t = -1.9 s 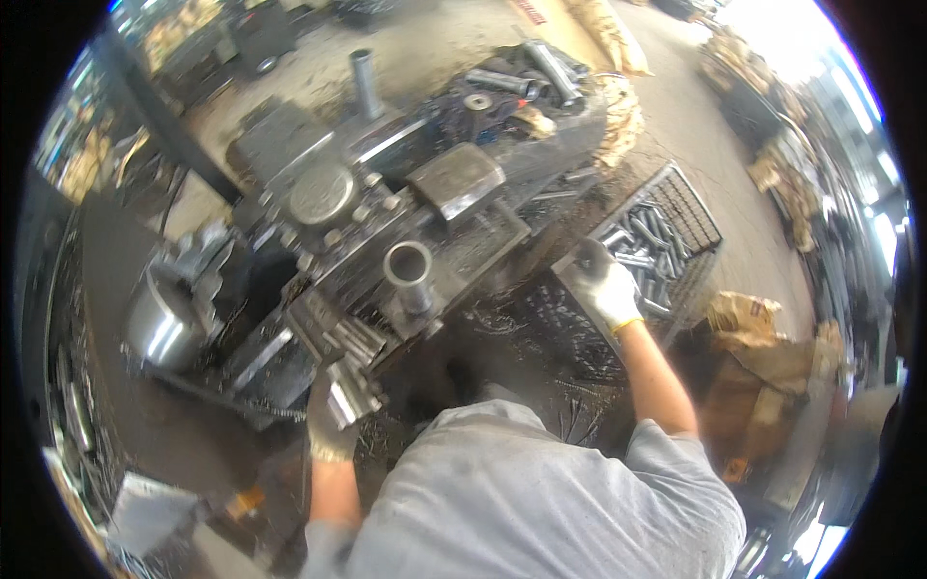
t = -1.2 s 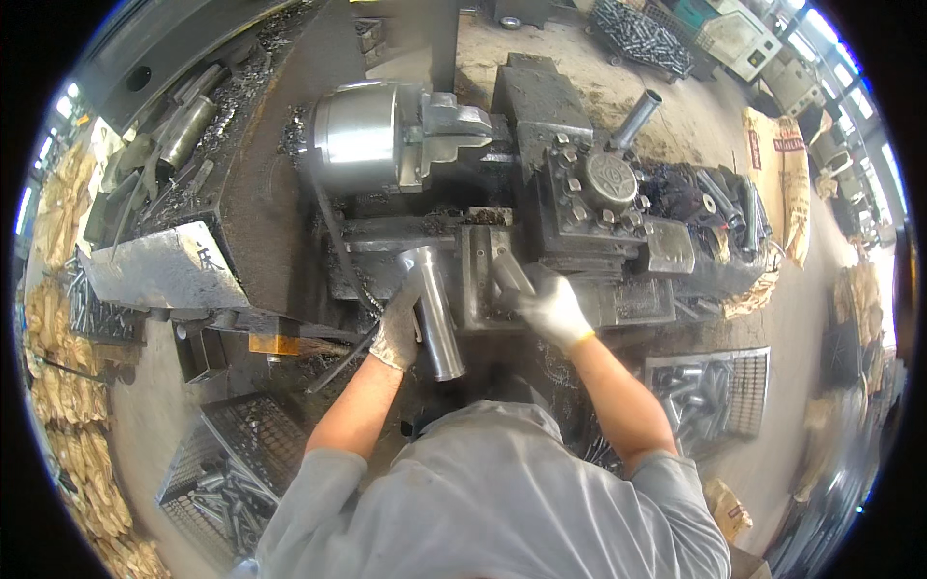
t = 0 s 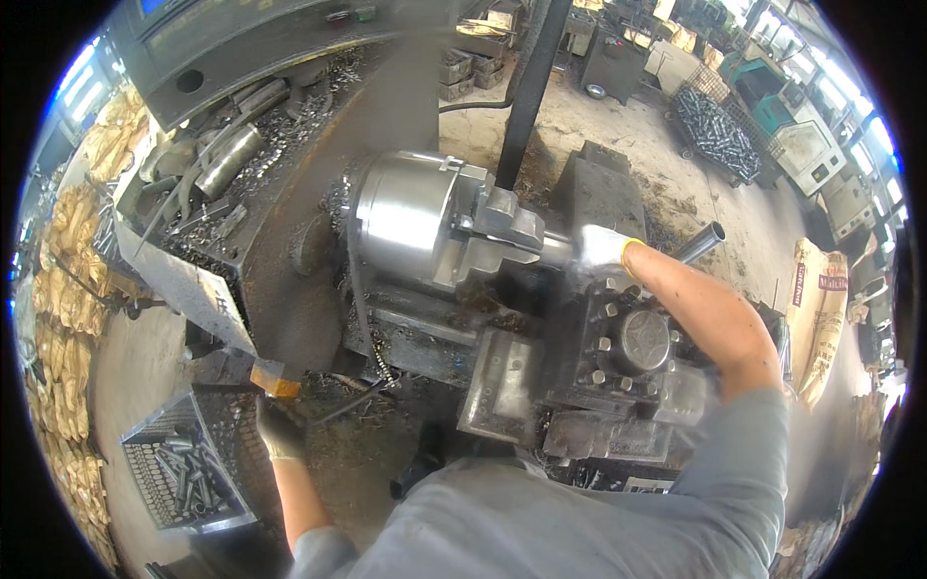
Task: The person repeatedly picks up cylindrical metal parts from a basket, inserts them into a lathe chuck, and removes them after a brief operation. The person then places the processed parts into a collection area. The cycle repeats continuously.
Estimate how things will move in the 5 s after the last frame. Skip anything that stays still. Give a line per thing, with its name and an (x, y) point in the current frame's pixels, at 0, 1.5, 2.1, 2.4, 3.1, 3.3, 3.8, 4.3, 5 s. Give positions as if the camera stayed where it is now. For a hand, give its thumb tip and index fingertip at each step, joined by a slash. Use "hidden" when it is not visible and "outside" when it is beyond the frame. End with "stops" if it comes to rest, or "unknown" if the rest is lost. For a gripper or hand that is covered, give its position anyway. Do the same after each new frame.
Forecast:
flared steel tube: hidden hidden hidden hidden (191, 390) (191, 390) (188, 389) (160, 432) outside
flared steel tube: hidden hidden hidden hidden (201, 400) (201, 400) (179, 398) (152, 442) outside
left hand: (261, 397)/(273, 393) outside outside outside (186, 494)/(180, 482) (186, 491)/(181, 481) (185, 490)/(182, 482) (184, 476)/(174, 473) outside
right hand: (576, 279)/(574, 261) (375, 508)/(364, 501) (327, 571)/(326, 563) (230, 522)/(229, 517) (210, 404)/(219, 403) (213, 403)/(221, 402) (191, 388)/(192, 390) (167, 434)/(170, 434) outside

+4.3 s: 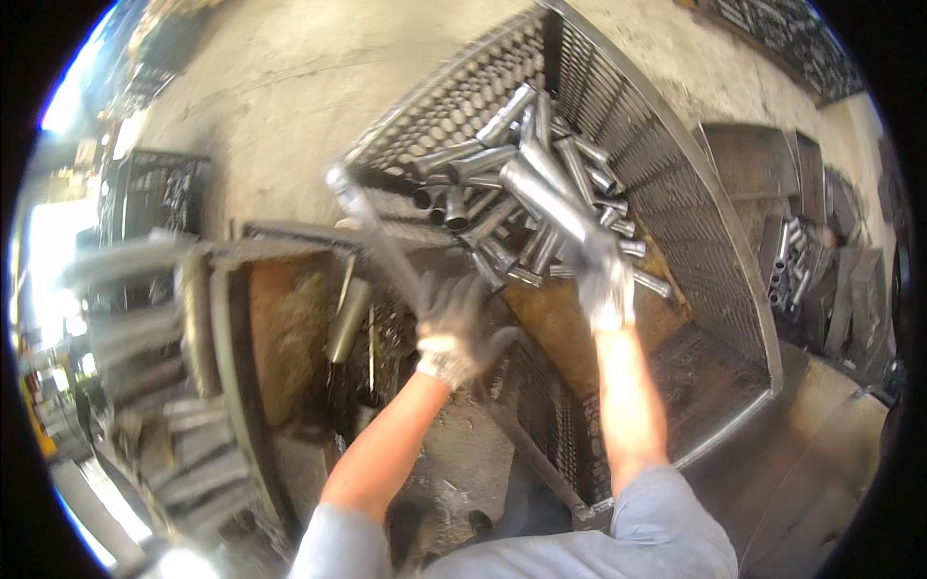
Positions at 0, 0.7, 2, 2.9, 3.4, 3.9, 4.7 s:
flared steel tube: (556, 177) outside outside stops
flared steel tube: (550, 203) outside outside outside outside outside outside
left hand: (508, 324)/(483, 273) outside outside outside outside outside outside
right hand: (598, 244)/(587, 235) outside (253, 564)/(251, 551) outside outside outside outside

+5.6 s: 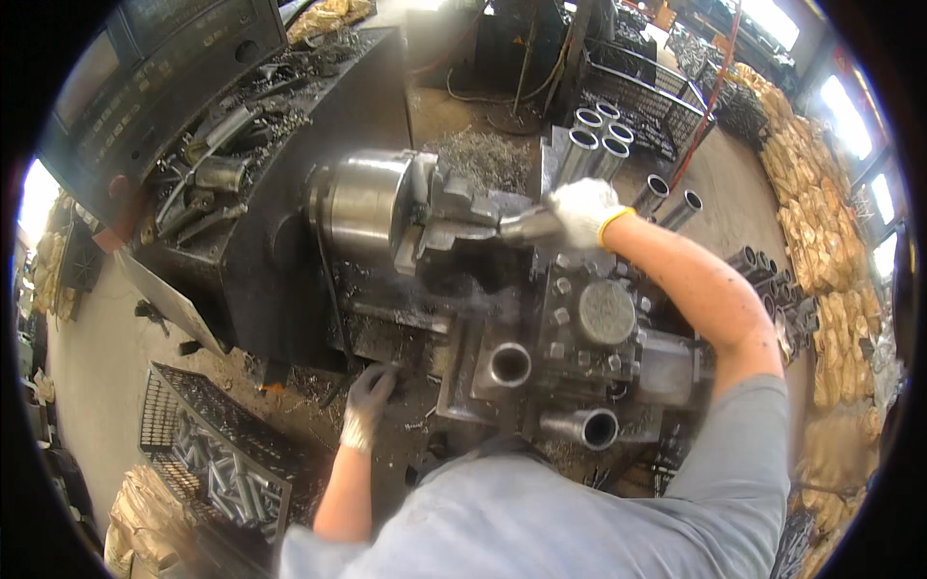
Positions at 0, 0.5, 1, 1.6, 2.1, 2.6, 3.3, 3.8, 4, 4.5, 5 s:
flared steel tube: (536, 223) (516, 234) (498, 229) (498, 229) (498, 229) hidden hidden hidden hidden hidden hidden
flared steel tube: (579, 426) (579, 426) (579, 426) (579, 426) (578, 421) outside outside outside stops
left hand: (388, 375)/(395, 368) (250, 402)/(269, 401) (256, 387)/(265, 392) (174, 157)/(154, 124) (427, 510)/(420, 499) outside outside outside unknown
right hand: (566, 236)/(560, 210) (532, 259)/(544, 239) (565, 225)/(568, 188) (663, 421)/(668, 400) (564, 426)/(574, 397) outside/(367, 569) outside unknown

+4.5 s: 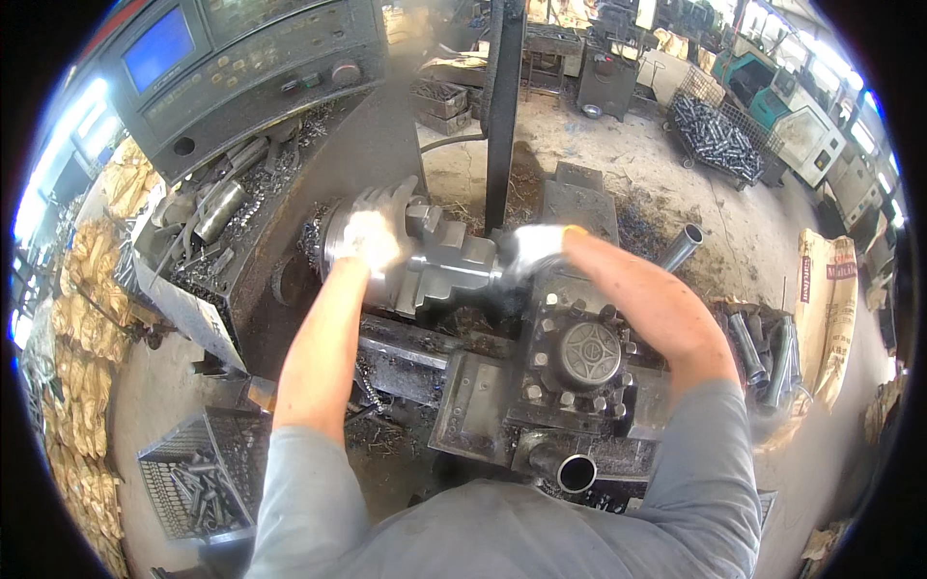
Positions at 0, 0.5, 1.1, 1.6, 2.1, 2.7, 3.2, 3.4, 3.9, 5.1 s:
flared steel tube: (471, 269) (498, 268) (442, 394) (573, 529) hidden hidden hidden hidden hidden hidden
flared steel tube: (563, 468) (563, 468) (563, 468) (563, 468) (569, 466) (391, 419) (470, 278) (528, 264) (508, 270) (485, 278)
steel split sleeve half: hidden hidden (443, 392) (416, 432) (442, 458) (388, 418) (467, 290) hidden hidden hidden
steel split sleeve half: hidden hidden (460, 379) (477, 439) (477, 439) (479, 411) (468, 262) hidden hidden hidden
left hand: (411, 237)/(408, 181) (404, 231)/(388, 188) (473, 407)/(477, 387) (409, 401)/(431, 411) (435, 422)/(466, 439) (387, 371)/(414, 381) (389, 372)/(405, 348) (361, 406)/(369, 399) (260, 415)/(273, 415) (331, 176)/(299, 135)
right hand: (512, 285)/(517, 270) (546, 297)/(551, 280) (462, 450)/(497, 392) (569, 563)/(574, 557) (569, 477)/(601, 445) (472, 418)/(487, 399) (525, 313)/(522, 258) (569, 269)/(562, 248) (545, 297)/(551, 283) (479, 472)/(468, 452)

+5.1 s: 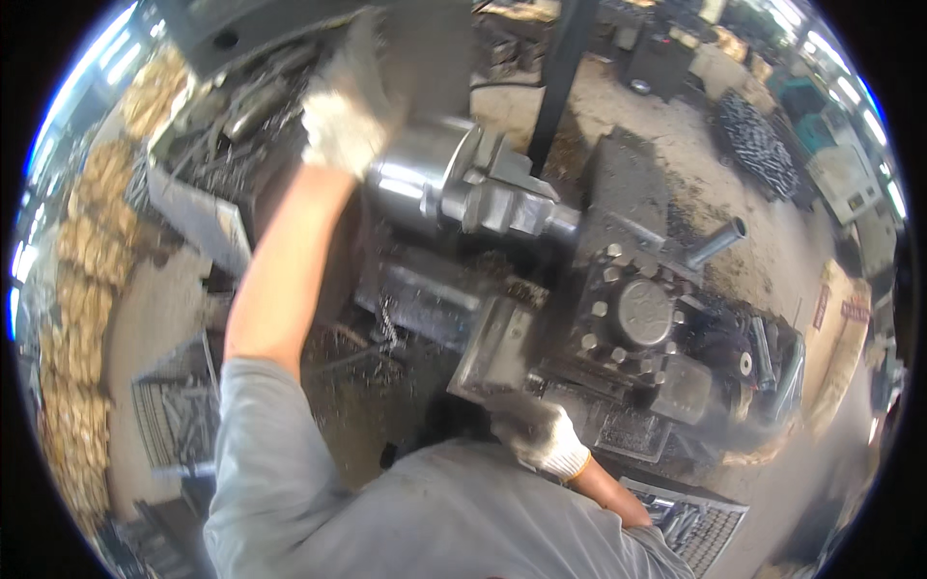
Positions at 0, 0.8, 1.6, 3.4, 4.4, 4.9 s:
left hand: (401, 81)/(372, 32) (455, 573)/(458, 570) outside outside unknown
right hand: (501, 427)/(494, 403) (322, 478)/(314, 468) (229, 479)/(228, 478) outside unknown

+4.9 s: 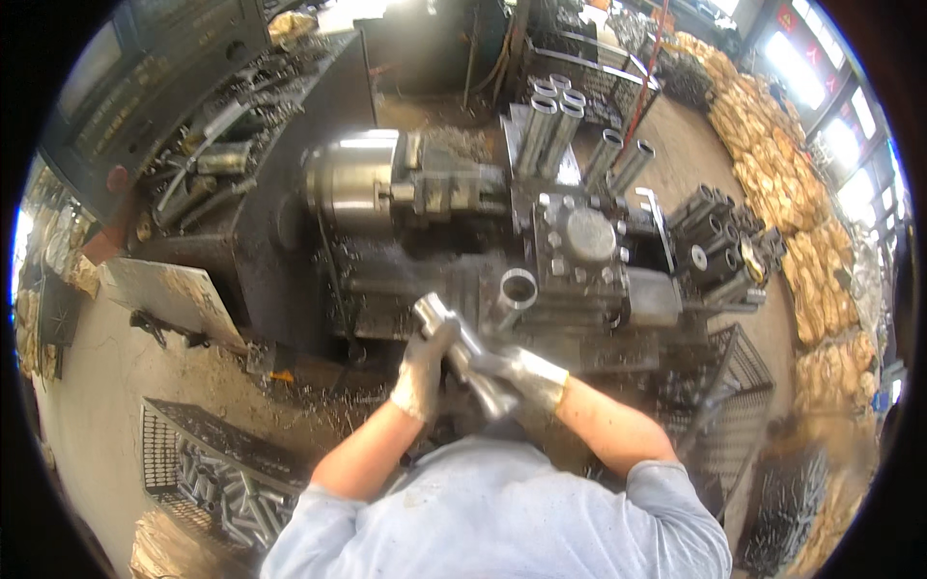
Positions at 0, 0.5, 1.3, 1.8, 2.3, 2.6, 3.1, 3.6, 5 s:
flared steel tube: (511, 298) (511, 298) (413, 321) (460, 283) (499, 188) (480, 193) (481, 192) (475, 192) hidden
flared steel tube: (463, 355) (505, 372) (582, 339) (582, 339) (582, 339) (582, 339) (582, 339) (582, 339) outside
steel split sleeve half: (455, 358) (433, 374) (395, 329) (453, 300) hidden hidden hidden hidden hidden
steel split sleeve half: (471, 345) (470, 351) (469, 349) (481, 288) hidden hidden hidden hidden hidden
left hand: (451, 325)/(455, 319) (423, 340)/(444, 335) (362, 286)/(420, 289) (414, 292)/(448, 262) (355, 379)/(358, 376) (280, 406)/(299, 404) (255, 397)/(268, 403) (179, 209)/(159, 177) outside
right hand: (466, 373)/(459, 368) (499, 409)/(502, 381) (466, 363)/(480, 354) (458, 335)/(470, 294) (535, 210)/(527, 187) (506, 221)/(498, 192) (495, 206)/(485, 184) (665, 257)/(671, 236) outside

